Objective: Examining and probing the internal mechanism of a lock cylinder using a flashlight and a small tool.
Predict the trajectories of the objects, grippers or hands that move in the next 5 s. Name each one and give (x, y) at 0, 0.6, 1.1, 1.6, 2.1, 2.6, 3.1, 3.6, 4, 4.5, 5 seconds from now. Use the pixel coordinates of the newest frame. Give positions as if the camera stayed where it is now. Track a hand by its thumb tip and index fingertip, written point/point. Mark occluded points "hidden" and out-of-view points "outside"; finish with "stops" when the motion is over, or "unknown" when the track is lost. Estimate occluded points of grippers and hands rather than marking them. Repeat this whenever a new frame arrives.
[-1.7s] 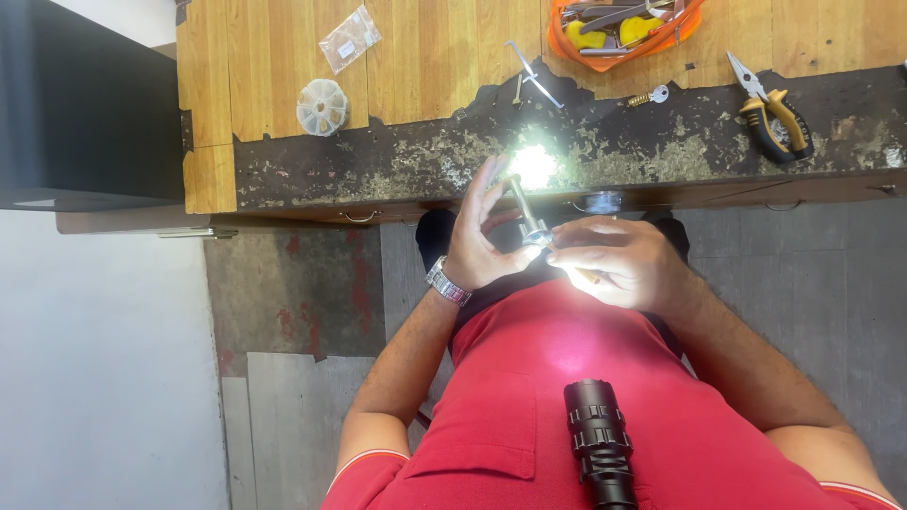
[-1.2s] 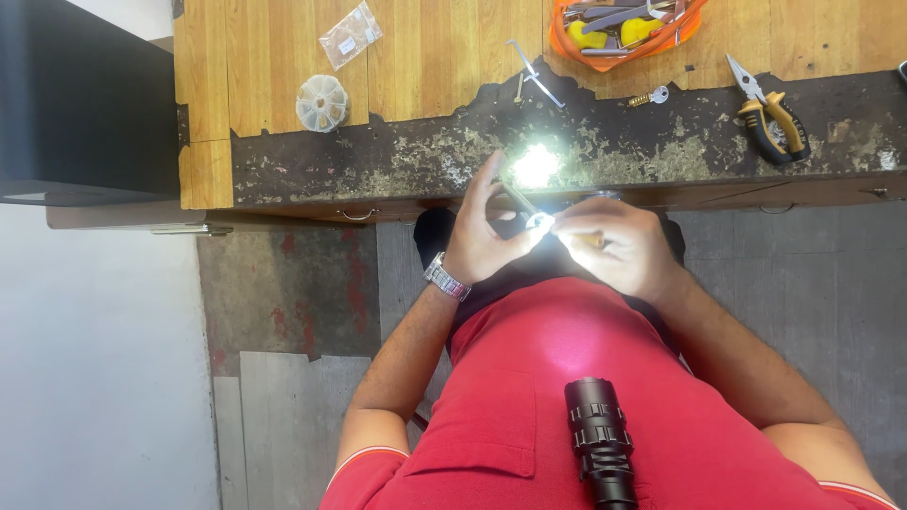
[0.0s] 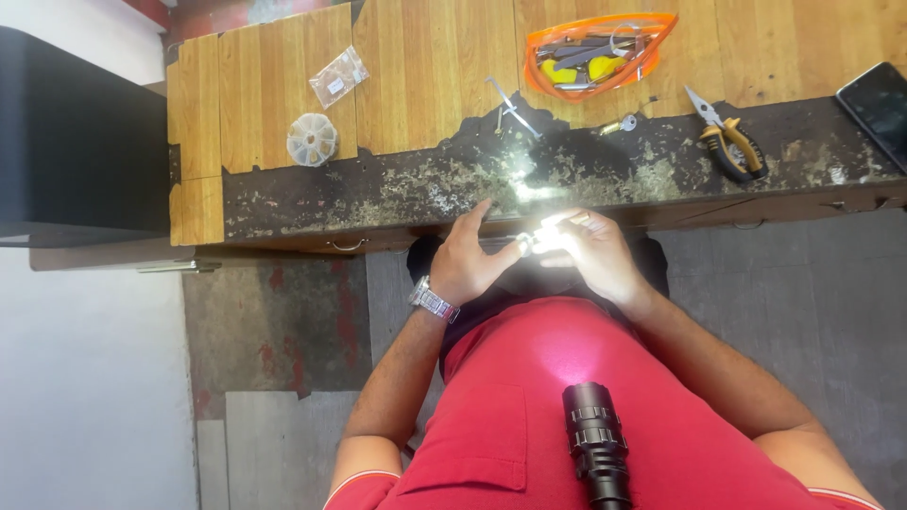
silver lock cylinder: (522, 244) (512, 288) (508, 306) (515, 300) (510, 293) (489, 291) (483, 287) (478, 268) (490, 246) (509, 257) (510, 264)
black flashlight: (597, 450) (597, 450) (597, 450) (597, 450) (597, 450) (597, 450) (593, 412) (611, 408) (592, 458) outside (577, 483)
orange-handled pick tool: (570, 222) (562, 280) (555, 332) (558, 327) (548, 325) (519, 319) (511, 312) (510, 284) (523, 262) (545, 277) (546, 277)
left hand: (526, 245)/(487, 203) (537, 316)/(533, 273) (535, 328)/(525, 279) (547, 320)/(532, 270) (541, 308)/(529, 281) (525, 302)/(510, 271) (516, 297)/(500, 265) (507, 269)/(495, 247) (521, 246)/(508, 227) (539, 257)/(524, 232) (542, 265)/(524, 236)
right hand: (552, 226)/(544, 223) (536, 328)/(525, 314) (535, 335)/(524, 325) (537, 331)/(525, 323) (538, 318)/(520, 294) (544, 318)/(528, 307) (582, 350)/(570, 349) (635, 410)/(593, 387) (597, 453)/(562, 463) outside (559, 355)/(552, 317)

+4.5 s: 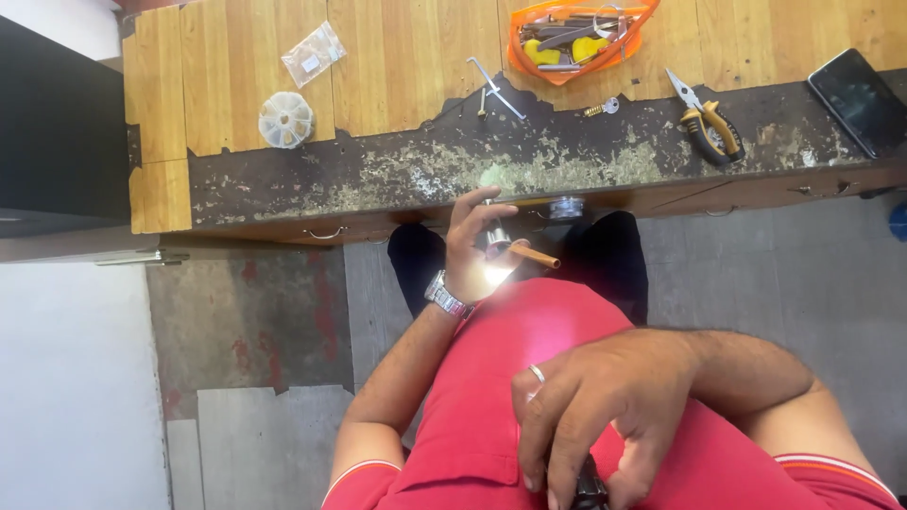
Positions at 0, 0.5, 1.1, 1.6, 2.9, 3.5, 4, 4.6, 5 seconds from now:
silver lock cylinder: (496, 235) (498, 243) (489, 235) (481, 232) (480, 222) (459, 195) (449, 164) (429, 148) (428, 152)
black flashlight: (590, 489) (568, 459) stops
orange-handled pick tool: (533, 255) (534, 255) (532, 262) (530, 262) (571, 242) (588, 188) (588, 195) (609, 200) (603, 202)
left hand: (527, 235)/(512, 209) (529, 244)/(511, 214) (524, 241)/(499, 223) (505, 245)/(485, 211) (501, 233)/(481, 202) (477, 206)/(460, 176) (463, 181)/(449, 156) (460, 156)/(421, 133) (457, 149)/(418, 142)
right hand: outside/(559, 501) (550, 332)/(542, 294) (509, 258)/(499, 260) (507, 256)/(498, 261) (542, 245)/(533, 246) (573, 194)/(572, 188) (575, 201)/(572, 195) (596, 206)/(591, 198) (591, 207)/(588, 199)

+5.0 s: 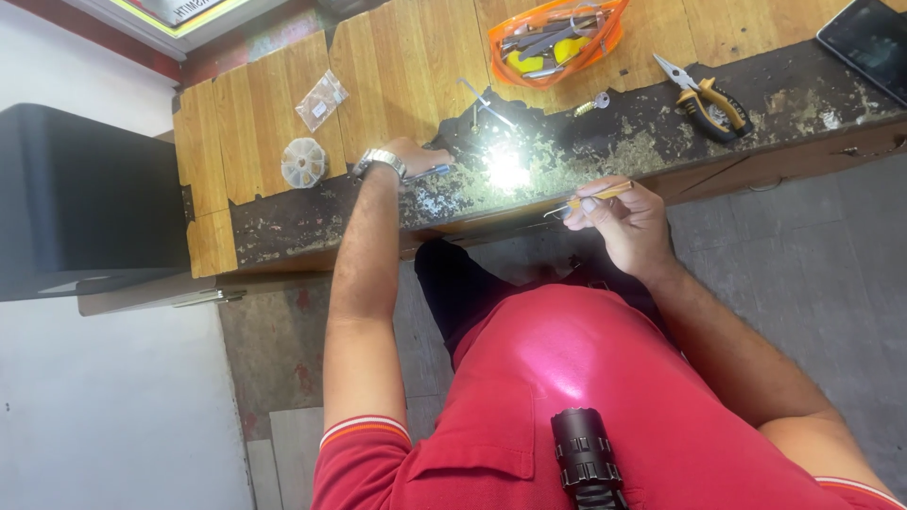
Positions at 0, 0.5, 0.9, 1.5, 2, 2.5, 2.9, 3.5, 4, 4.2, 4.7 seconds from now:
silver lock cylinder: (432, 170) (438, 171) (429, 163) (465, 199) (470, 206) (473, 205) (475, 207) (491, 215) (492, 218) (492, 226) (489, 242)
orange-handled pick tool: (595, 197) (586, 199) (584, 199) (578, 197) (572, 198) stops
left hand: (457, 164)/(424, 162) (452, 166)/(425, 171) (443, 163)/(427, 164) (470, 217)/(458, 175) (480, 220)/(466, 179) (481, 221)/(466, 179) (481, 221)/(469, 179) (484, 230)/(475, 188) (498, 252)/(481, 197) (499, 265)/(483, 206) (492, 277)/(485, 216)
right hand: (583, 203)/(580, 195) (574, 206)/(569, 197) (572, 205)/(567, 198) (567, 205)/(563, 198) (560, 205)/(556, 198) stops

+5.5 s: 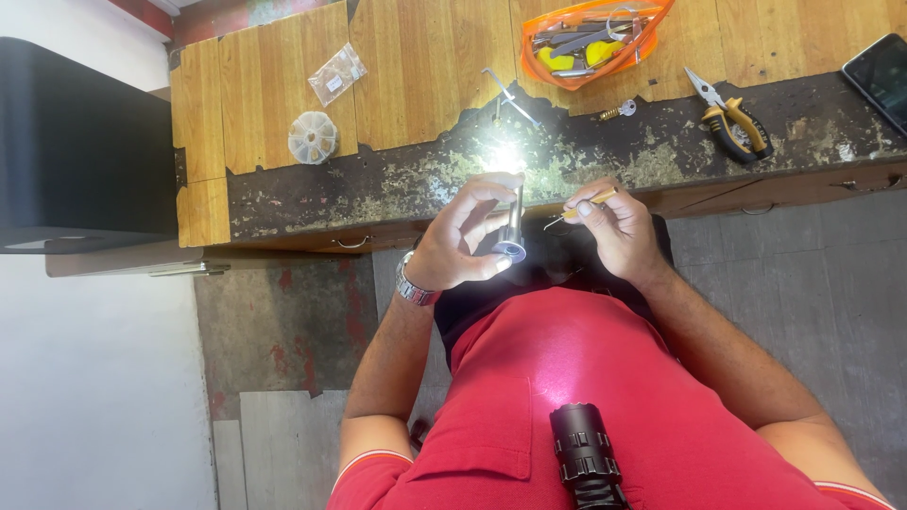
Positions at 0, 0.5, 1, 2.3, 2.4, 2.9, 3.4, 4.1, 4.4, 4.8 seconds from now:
silver lock cylinder: (513, 228) (530, 218) (526, 223) (509, 213) (510, 213) (509, 210) (508, 198) (464, 142) (459, 141) (475, 160)
orange-handled pick tool: (587, 205) (582, 216) (588, 226) (565, 224) (564, 224) (563, 221) (564, 208) (591, 202) stops
left hand: (513, 265)/(512, 204) (543, 256)/(522, 202) (548, 256)/(525, 204) (513, 198)/(515, 194) (514, 199)/(515, 194) (509, 196)/(513, 192) (502, 187)/(506, 177) (451, 164)/(457, 151) (446, 160)/(450, 147) (469, 169)/(467, 154)
right hand: (582, 202)/(572, 207) (555, 224)/(541, 214) (544, 247)/(535, 224) (526, 235)/(527, 224) (524, 235)/(525, 225) (528, 230)/(528, 220) (530, 212)/(528, 206) (562, 204)/(555, 203) stops

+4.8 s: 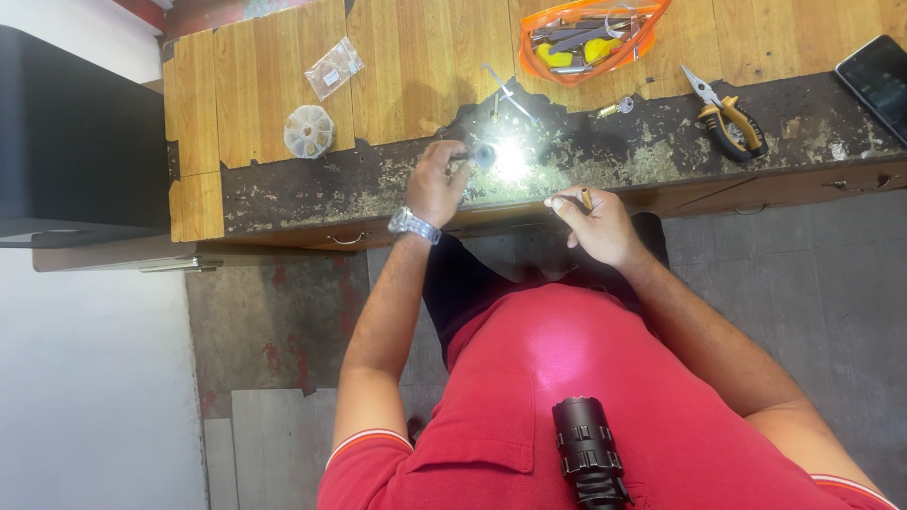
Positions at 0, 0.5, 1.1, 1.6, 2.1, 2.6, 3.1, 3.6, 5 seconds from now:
silver lock cylinder: (475, 156) (509, 193) (505, 199) (502, 198) (499, 223) (498, 216) (484, 216) (468, 217) (448, 160)
black flashlight: (590, 456) (590, 456) (590, 456) (590, 456) (590, 456) (590, 456) (579, 451) (615, 150) (615, 129)
orange-handled pick tool: (587, 198) (562, 197) (560, 207) (561, 209) (544, 220) (563, 208) (619, 447) hidden (646, 140)
left hand: (468, 165)/(466, 151) (501, 186)/(499, 175) (506, 187)/(495, 178) (497, 201)/(489, 156) (519, 243)/(500, 191) (514, 235)/(506, 201) (499, 231)/(497, 202) (484, 229)/(477, 201) (464, 167)/(454, 144)
right hand: (558, 200)/(551, 201) (523, 212)/(521, 201) (521, 217)/(521, 210) (524, 219)/(523, 212) (518, 235)/(515, 227) (535, 224)/(527, 208) (610, 462)/(527, 452) (587, 193)/(589, 162) (620, 159)/(644, 117)

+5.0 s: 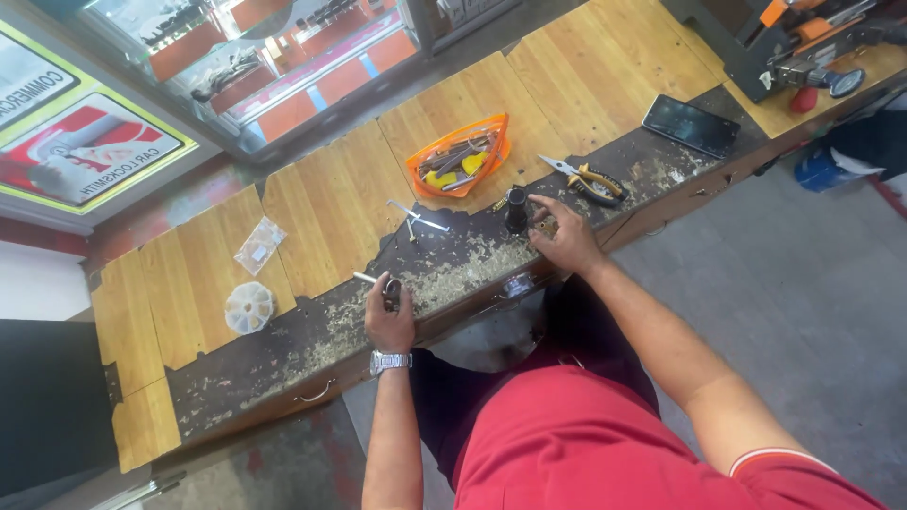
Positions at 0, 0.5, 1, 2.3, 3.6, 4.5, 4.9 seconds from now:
black flashlight: (517, 211) (517, 211) (525, 215) (535, 214) (544, 207) stops
right hand: (528, 236)/(530, 200) (503, 227)/(527, 204) (513, 235)/(528, 207) (519, 226)/(530, 217) (524, 230)/(517, 210) stops

